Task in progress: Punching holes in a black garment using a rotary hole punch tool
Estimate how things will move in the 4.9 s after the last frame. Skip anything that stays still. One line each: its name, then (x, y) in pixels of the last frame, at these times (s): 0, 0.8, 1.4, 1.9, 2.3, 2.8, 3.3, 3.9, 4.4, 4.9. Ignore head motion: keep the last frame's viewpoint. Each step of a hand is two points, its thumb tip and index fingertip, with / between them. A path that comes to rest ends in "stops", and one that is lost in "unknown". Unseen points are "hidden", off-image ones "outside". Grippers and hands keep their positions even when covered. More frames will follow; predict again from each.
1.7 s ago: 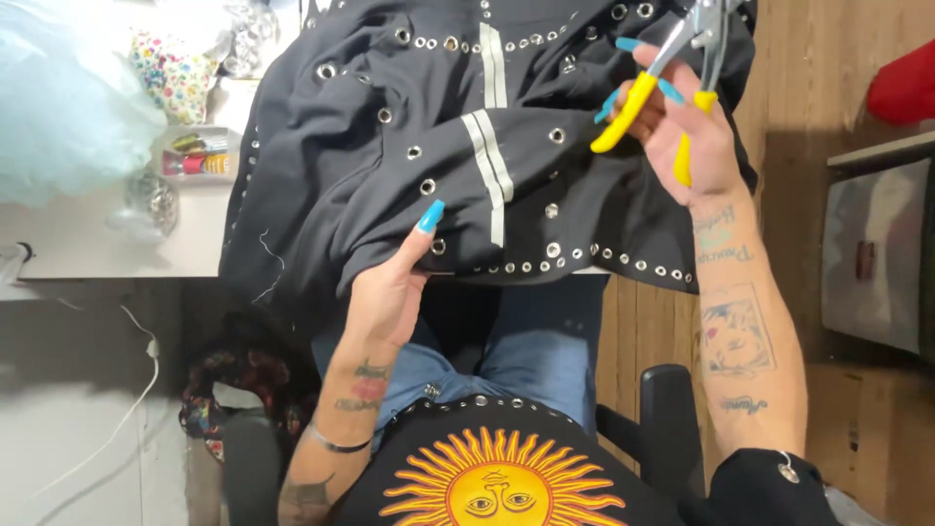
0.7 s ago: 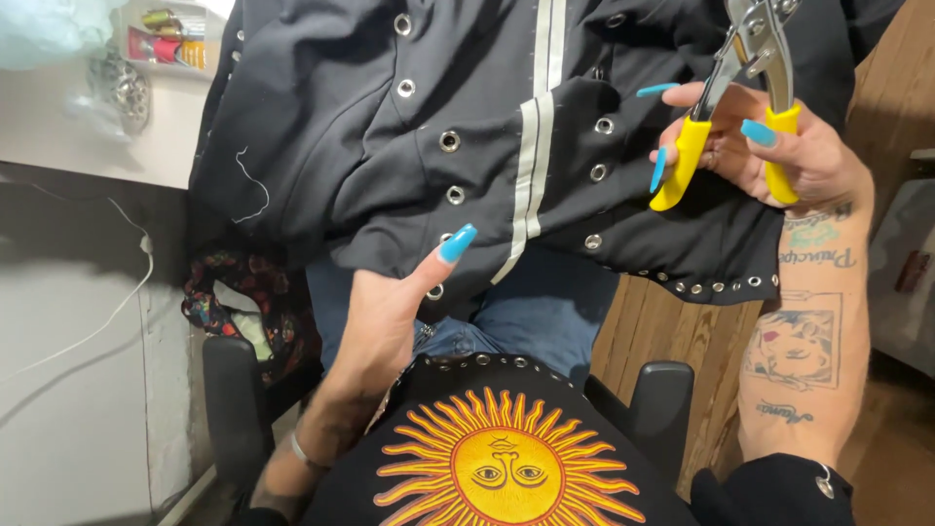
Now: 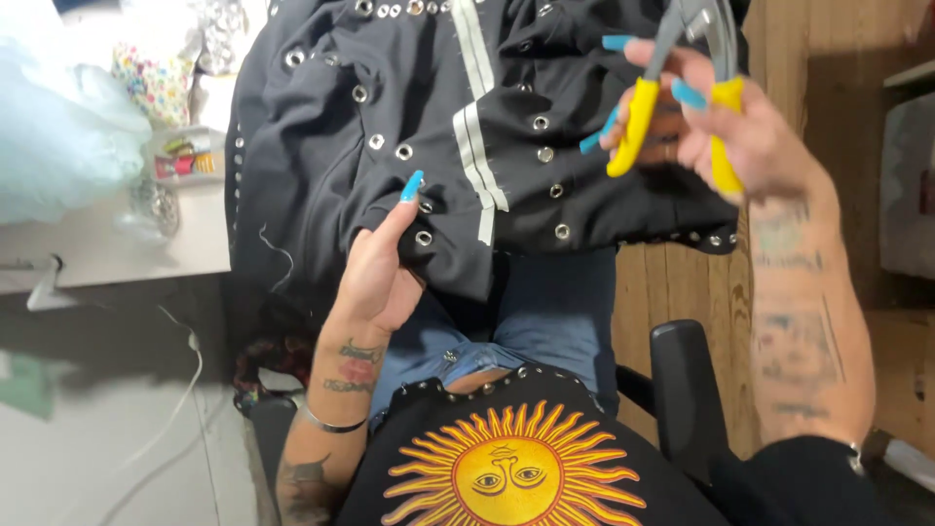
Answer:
yellow-handled rotary hole punch: (690, 51) (532, 304) (586, 235) (591, 235) (586, 236) (457, 307) (435, 289) (474, 270) (501, 274) (505, 280)
black jacket with metal eyelets: (467, 111) (479, 118) (475, 105) (489, 106) (474, 109) (442, 115) (424, 123) (415, 100) (413, 94) (448, 113)
left hand: (415, 198)/(428, 179) (348, 175)/(419, 169) (366, 252)/(360, 225) (428, 246)/(393, 211) (434, 261)/(429, 208) (427, 213)/(430, 159) (414, 193)/(407, 197) (431, 191)/(434, 193) (415, 270)/(436, 250) (446, 238)/(485, 243)
right hand: (680, 101)/(625, 51) (505, 353)/(506, 316) (568, 274)/(560, 252) (572, 271)/(557, 247) (568, 280)/(546, 250) (437, 381)/(426, 310) (381, 339)/(399, 315) (434, 318)/(442, 295) (469, 316)/(479, 280) (481, 326)/(479, 290)

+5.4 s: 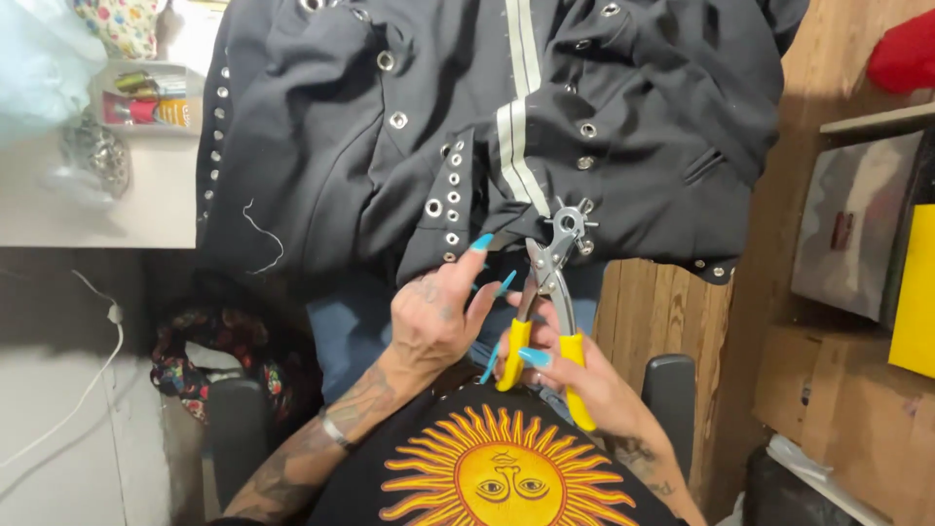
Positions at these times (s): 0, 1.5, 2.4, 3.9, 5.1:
yellow-handled rotary hole punch: (546, 300) (563, 330) (575, 323) (561, 313) (562, 310)
black jacket with metal eyelets: (494, 111) (537, 140) (523, 137) (506, 140) (507, 136)
left hand: (495, 284)/(476, 246) (471, 291)/(478, 270) (505, 251)/(539, 234) (518, 251)/(491, 208) (520, 252)/(500, 216)
right hand: (535, 363)/(512, 301) (551, 370)/(561, 329) (555, 364)/(548, 305) (533, 348)/(527, 332) (533, 335)/(542, 355)

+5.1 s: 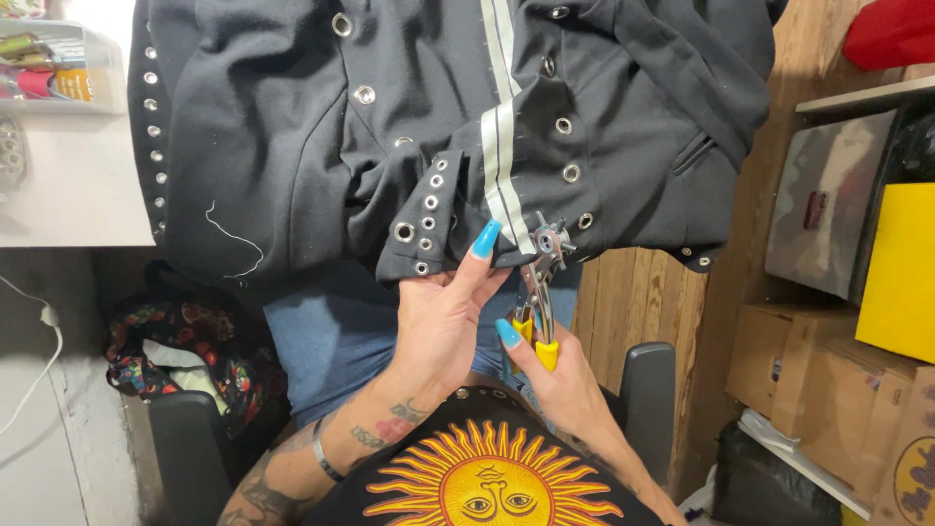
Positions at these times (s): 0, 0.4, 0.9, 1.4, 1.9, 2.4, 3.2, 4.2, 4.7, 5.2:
left hand: (490, 245)/(468, 203) (493, 233)/(478, 205) (550, 280)/(520, 229) (539, 273)/(519, 244) (500, 237)/(509, 225) (506, 245)/(503, 230) (507, 245)/(502, 221) (511, 246)/(490, 202) (510, 244)/(489, 206) (508, 238)/(479, 200)
right hand: (507, 332)/(517, 352) (497, 337)/(492, 346) (487, 340)/(484, 350) (505, 391)/(479, 334) (509, 379)/(494, 364) (515, 353)/(497, 339) (513, 356)/(493, 342) (500, 347)/(505, 351) (496, 342)/(502, 350) (508, 343)/(511, 355)

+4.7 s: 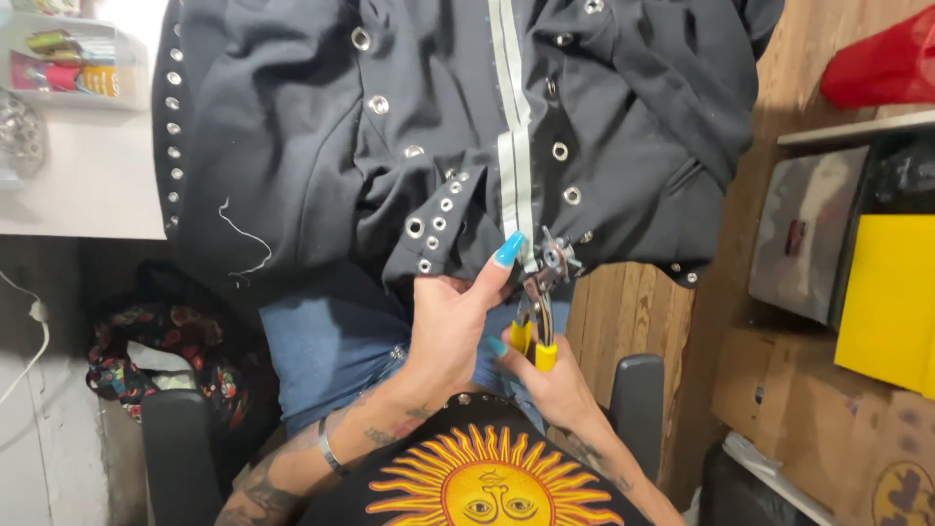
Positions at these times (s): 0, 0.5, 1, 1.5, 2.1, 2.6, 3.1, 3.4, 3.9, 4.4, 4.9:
left hand: (520, 250)/(500, 214) (520, 243)/(492, 208) (513, 249)/(493, 218) (502, 254)/(485, 227) (508, 242)/(494, 221) (522, 242)/(506, 214) (513, 247)/(498, 213) (509, 251)/(494, 220) (511, 249)/(497, 216) (506, 259)/(494, 230) (512, 265)/(502, 234)
right hand: (497, 349)/(503, 357) (511, 348)/(513, 361) (509, 336)/(528, 358) (507, 330)/(520, 345) (524, 336)/(535, 359) (513, 326)/(528, 355) (507, 322)/(525, 351) (512, 326)/(531, 359) (511, 328)/(529, 361) (514, 338)/(509, 352) (506, 330)/(511, 360)

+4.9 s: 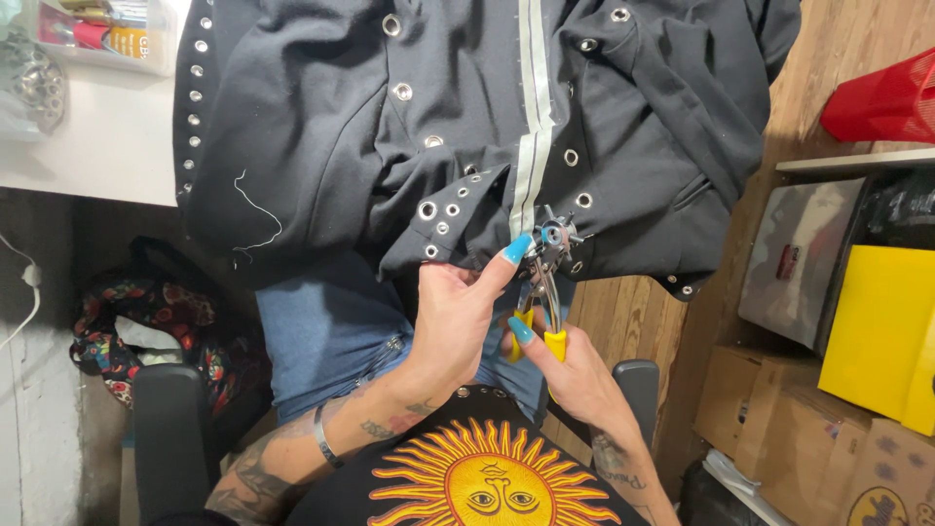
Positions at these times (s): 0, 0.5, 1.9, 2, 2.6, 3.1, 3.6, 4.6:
left hand: (522, 257)/(513, 227) (527, 248)/(519, 218) (524, 235)/(496, 204) (525, 237)/(494, 202) (512, 245)/(479, 199) (507, 248)/(482, 214) (521, 236)/(493, 199) (517, 237)/(490, 211)
right hand: (511, 321)/(513, 352) (514, 318)/(518, 356) (514, 338)/(497, 319) (514, 339)/(501, 312) (519, 334)/(498, 306) (518, 324)/(504, 330) (519, 328)/(524, 338) (520, 334)/(499, 312)

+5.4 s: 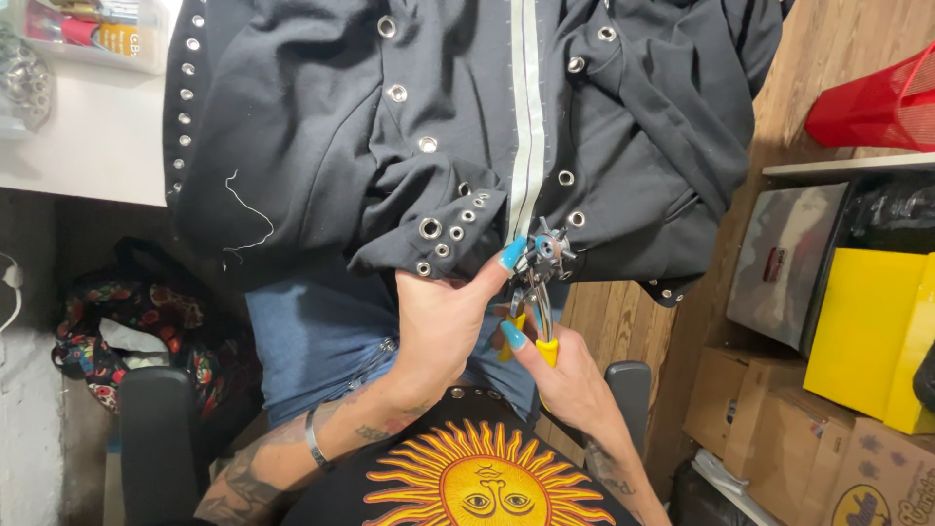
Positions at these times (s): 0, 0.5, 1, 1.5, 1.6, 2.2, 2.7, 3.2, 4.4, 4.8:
left hand: (516, 243)/(492, 210) (514, 242)/(488, 206) (515, 241)/(489, 205) (524, 237)/(498, 200) (535, 236)/(496, 190) (524, 233)/(482, 195) (524, 251)/(502, 231) (510, 243)/(482, 205) (510, 233)/(472, 207) (511, 256)/(480, 223)
right hand: (510, 333)/(527, 360) (511, 330)/(527, 357) (497, 334)/(513, 350) (492, 330)/(494, 346) (492, 336)/(498, 348) (508, 336)/(498, 323) (510, 327)/(504, 325) (508, 320)/(524, 343) (492, 319)/(504, 334) (494, 325)/(492, 336)

